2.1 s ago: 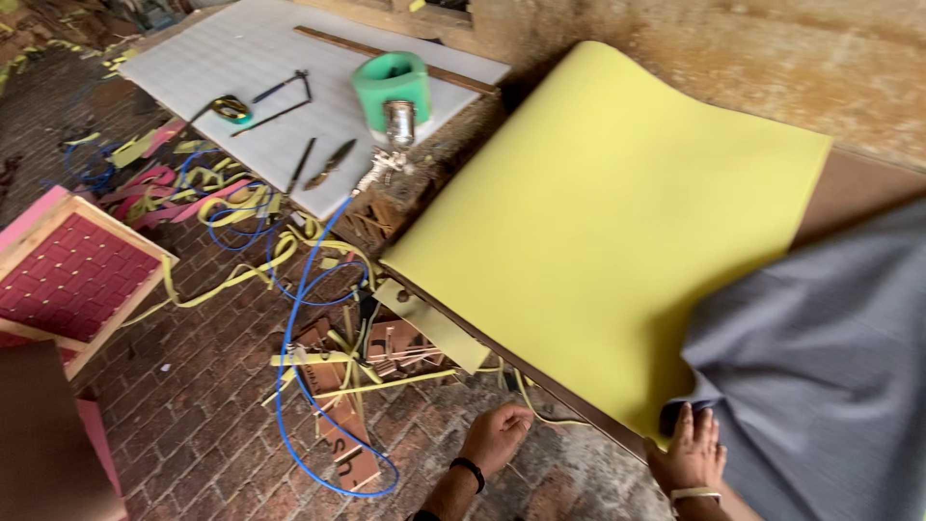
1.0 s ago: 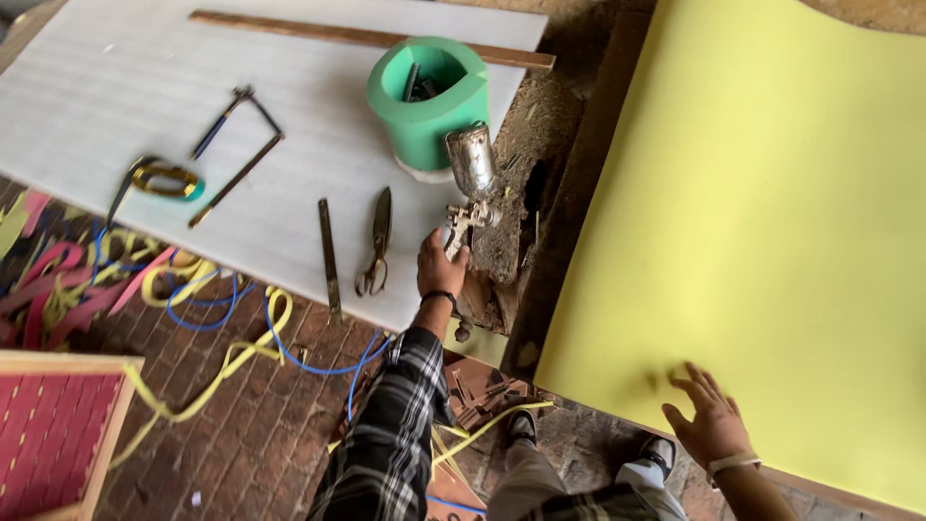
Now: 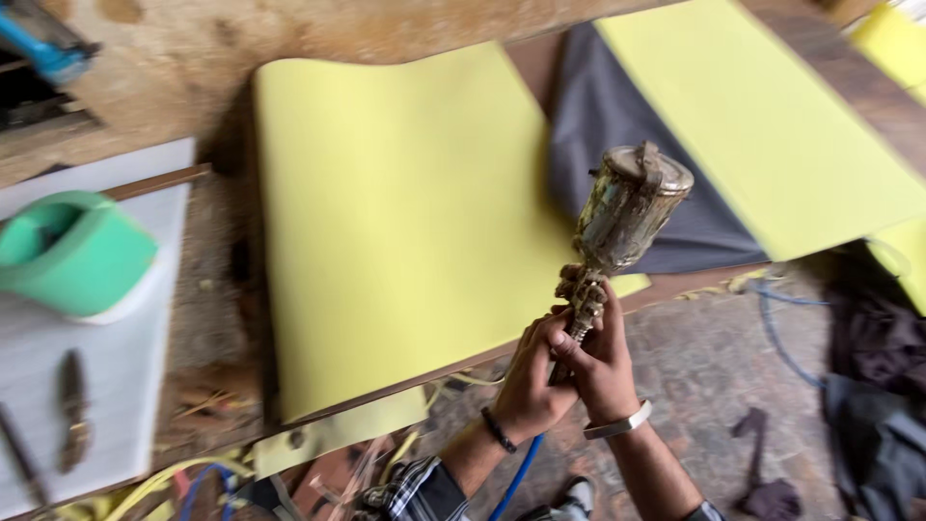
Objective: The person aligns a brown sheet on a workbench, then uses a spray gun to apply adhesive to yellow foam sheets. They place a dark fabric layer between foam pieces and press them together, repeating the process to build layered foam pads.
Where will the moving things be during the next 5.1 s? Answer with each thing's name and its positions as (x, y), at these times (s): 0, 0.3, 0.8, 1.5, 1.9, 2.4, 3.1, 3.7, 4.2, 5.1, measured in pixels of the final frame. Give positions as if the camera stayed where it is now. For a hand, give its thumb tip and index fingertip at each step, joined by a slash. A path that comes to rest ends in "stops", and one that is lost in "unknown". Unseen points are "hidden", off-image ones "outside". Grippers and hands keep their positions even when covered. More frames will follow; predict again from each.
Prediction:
metal spray gun: (611, 253) (833, 231) (877, 59) outside outside outside outside outside (710, 28) (746, 55)
blue air hose: (518, 475) (628, 452) (710, 328) (718, 219) (689, 206) (683, 180) (692, 180) (722, 201) (770, 202) (821, 258)
left hand: (580, 371)/(577, 318) (754, 403)/(723, 302) (786, 290)/(776, 303) (690, 174)/(661, 153) (679, 183)/(649, 165) (676, 190)/(644, 174) (676, 187)/(646, 170) (673, 187)/(646, 168) (671, 184)/(645, 163) (694, 243)/(652, 231)
right hand: (557, 334)/(600, 275) (743, 293)/(775, 253) (819, 115)/(825, 96) (689, 42)/(684, 45) (658, 28)/(654, 27) (668, 10)/(663, 0) (670, 15)/(664, 7) (685, 44)/(675, 38) (703, 69)/(689, 65) (733, 100)/(717, 101)

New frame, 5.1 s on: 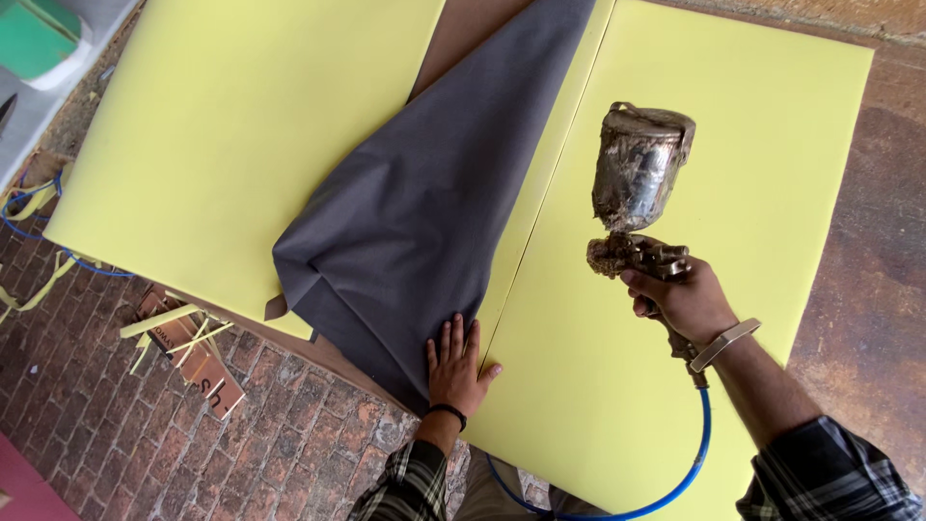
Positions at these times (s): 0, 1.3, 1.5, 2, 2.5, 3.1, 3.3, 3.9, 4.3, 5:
metal spray gun: (637, 217) (628, 321) (598, 360) (572, 374) (580, 390) (623, 361) (622, 360) (612, 361) (607, 348) (667, 266)
blue air hose: (673, 495) outside outside outside outside outside outside outside outside outside
yellow foam sheet: (666, 246) (666, 246) (666, 246) (666, 246) (666, 246) (666, 246) (666, 246) (675, 279) (681, 263) (673, 261)
left hand: (499, 366)/(473, 319) (467, 411)/(466, 372) (447, 399)/(466, 375) (423, 395)/(445, 374) (421, 395)/(445, 372) (445, 413)/(436, 406) (518, 440)/(519, 440) (502, 427)/(506, 426) (496, 427)/(504, 430) (494, 428)/(499, 437)
right hand: (631, 259)/(633, 242) (598, 395)/(607, 376) (587, 417)/(600, 382) (557, 442)/(570, 396) (569, 463)/(578, 420) (596, 430)/(616, 382) (594, 423)/(607, 379) (590, 424)/(612, 381) (587, 409)/(612, 367) (628, 323)/(653, 286)

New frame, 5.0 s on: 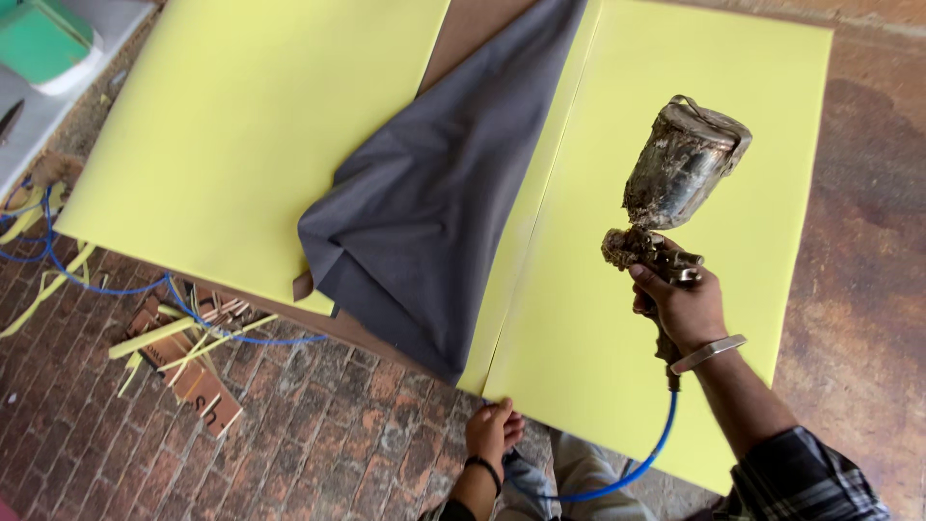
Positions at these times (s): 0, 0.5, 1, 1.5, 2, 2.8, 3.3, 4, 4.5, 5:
metal spray gun: (666, 213) (751, 38) (711, 76) (583, 326) (638, 307) (797, 34) (610, 177) (171, 134) (33, 92) (32, 85)
blue air hose: (625, 480) (657, 297) (631, 356) outside outside (616, 373) (474, 445) (37, 383) outside (6, 229)
yellow foam sheet: (666, 232) (656, 212) stops
left hand: (507, 401)/(512, 411) (541, 382)/(533, 398) (538, 423)/(532, 438) (549, 514)/(556, 500) outside (473, 408)/(461, 403) (372, 417)/(353, 416) (34, 332)/(1, 321) outside (40, 266)/(71, 281)
right hand: (635, 266)/(654, 236) (678, 115)/(707, 91) (650, 147)/(665, 132) (572, 359)/(578, 342) (615, 348)/(616, 344) (709, 109)/(717, 100) (598, 214)/(594, 205) (259, 200)/(262, 162) (97, 157)/(127, 125) (98, 145)/(130, 126)

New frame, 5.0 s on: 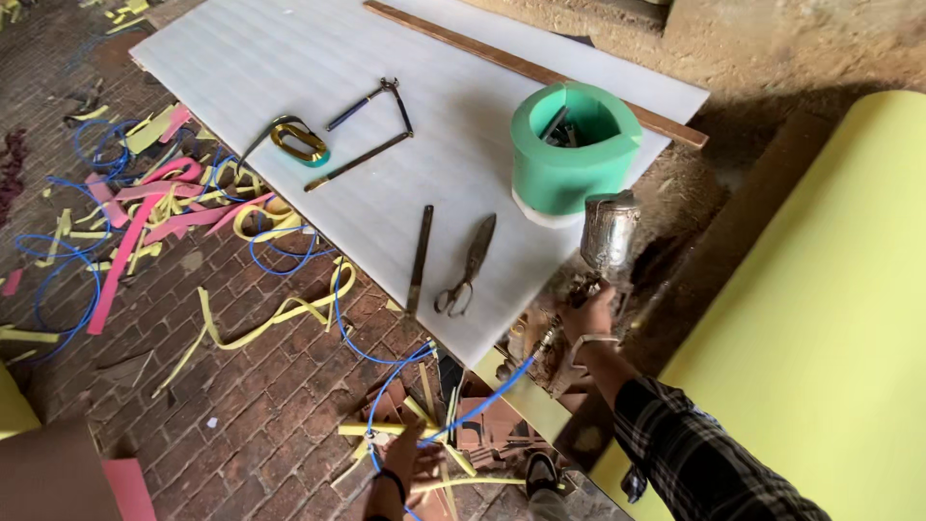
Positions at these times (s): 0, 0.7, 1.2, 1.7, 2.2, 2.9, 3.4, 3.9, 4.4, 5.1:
metal spray gun: (600, 260) (584, 264) (612, 316) hidden hidden hidden hidden hidden hidden hidden
blue air hose: (470, 412) (498, 394) outside stops
left hand: (424, 416)/(439, 436) (487, 392)/(492, 403) (752, 479)/(748, 484) outside outside outside outside outside outside outside
right hand: (555, 301)/(596, 287) (567, 325)/(601, 302) outside outside outside outside outside outside outside outside

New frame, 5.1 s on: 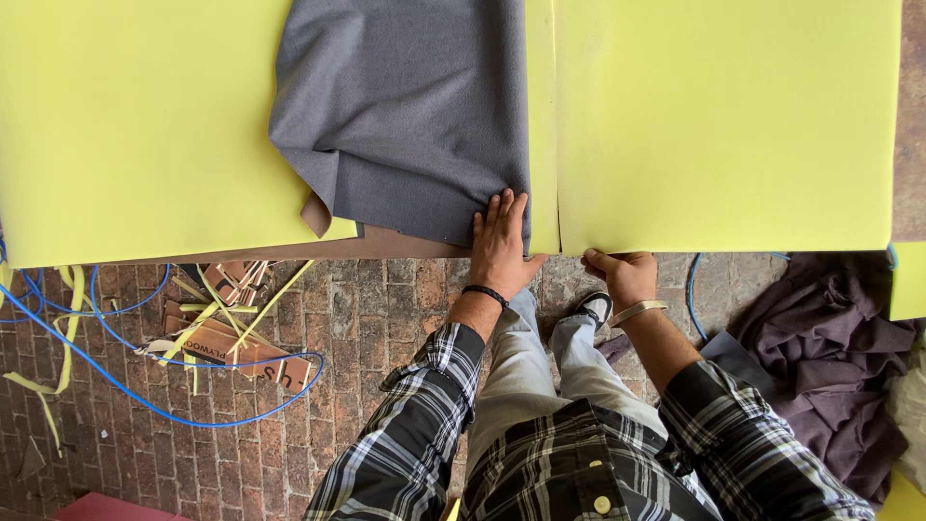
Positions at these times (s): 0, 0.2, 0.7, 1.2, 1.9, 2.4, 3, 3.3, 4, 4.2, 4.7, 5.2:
yellow foam sheet: (723, 123) (723, 126) (733, 80) outside outside outside outside outside outside outside outside outside
left hand: (544, 253)/(520, 193) (544, 255)/(519, 194) (542, 252)/(514, 191) (539, 122)/(519, 82) (565, 13)/outside (546, 33)/outside (555, 26)/outside outside outside outside outside outside
right hand: (593, 250)/(594, 245) (589, 252)/(590, 246) (576, 248)/(580, 245) (686, 135)/(674, 143) outside outside outside outside outside outside outside outside

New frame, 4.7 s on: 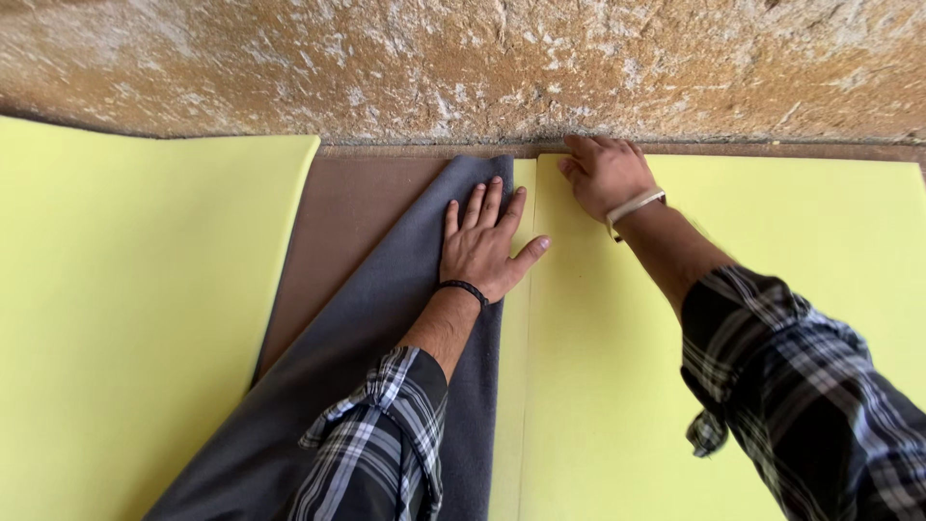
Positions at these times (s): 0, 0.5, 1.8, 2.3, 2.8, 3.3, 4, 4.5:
dark grey and brown fabric sheet: (383, 340) (383, 340) (383, 372) (389, 481) outside outside outside outside
yellow foam sheet: (709, 347) (689, 336) outside stops
left hand: (547, 242)/(518, 189) (554, 244)/(526, 191) (580, 219)/(535, 148) (356, 342)/(352, 291) outside outside outside outside
right hand: (562, 164)/(567, 144) (560, 157)/(570, 155) (585, 333)/(630, 267) (600, 305)/(633, 254) outside outside outside unknown

